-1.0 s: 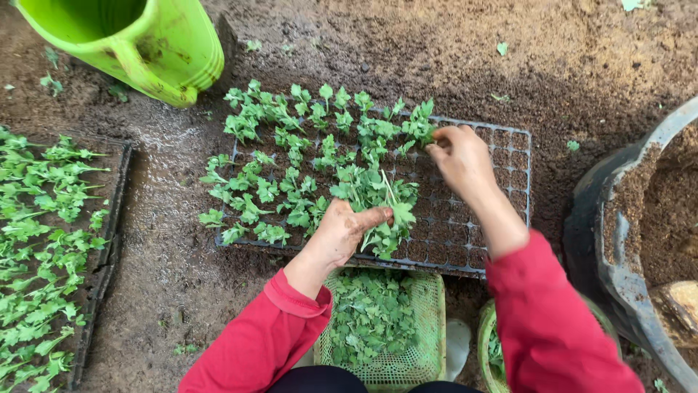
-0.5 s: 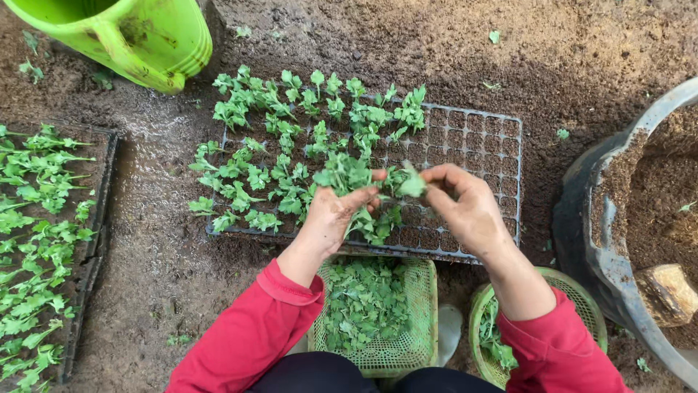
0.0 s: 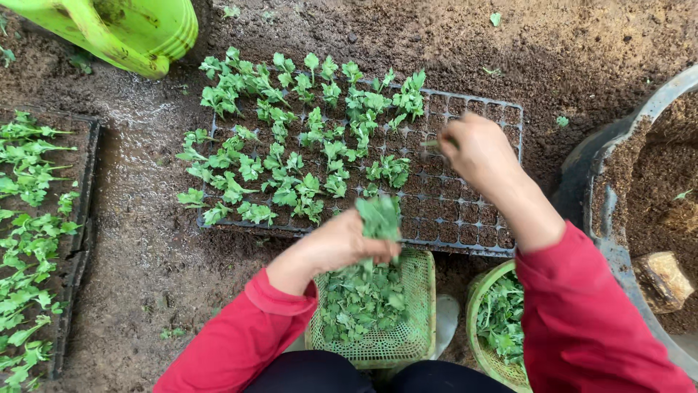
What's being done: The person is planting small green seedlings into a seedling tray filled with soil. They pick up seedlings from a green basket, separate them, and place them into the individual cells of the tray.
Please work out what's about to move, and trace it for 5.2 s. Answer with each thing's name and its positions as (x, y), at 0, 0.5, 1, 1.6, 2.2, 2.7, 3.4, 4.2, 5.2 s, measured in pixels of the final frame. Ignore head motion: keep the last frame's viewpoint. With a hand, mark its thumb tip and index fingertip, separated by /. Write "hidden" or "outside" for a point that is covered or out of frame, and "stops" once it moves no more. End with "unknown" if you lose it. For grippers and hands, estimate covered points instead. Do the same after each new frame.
bunch of green seedlings: (378, 222) (359, 195) (356, 195) (369, 199) (381, 216) (351, 199) (357, 198) (375, 198) (362, 197)
green seedling: hidden hidden hidden (411, 209) (414, 175) (415, 155) (416, 167) stops
left hand: (407, 251)/(401, 231) (377, 192)/(359, 197) (393, 187)/(381, 198) (415, 221)/(382, 174) (407, 249)/(398, 202) (354, 193)/(370, 194) (389, 187)/(384, 218) (417, 209)/(397, 195) (365, 211)/(374, 200)
right hand: (444, 143)/(444, 140) (420, 138)/(419, 142) (421, 139)/(417, 131) (413, 214)/(406, 209) (413, 250)/(407, 243) (422, 165)/(427, 161) (419, 197)/(415, 194) (409, 229)/(405, 223) (406, 217)/(405, 209)

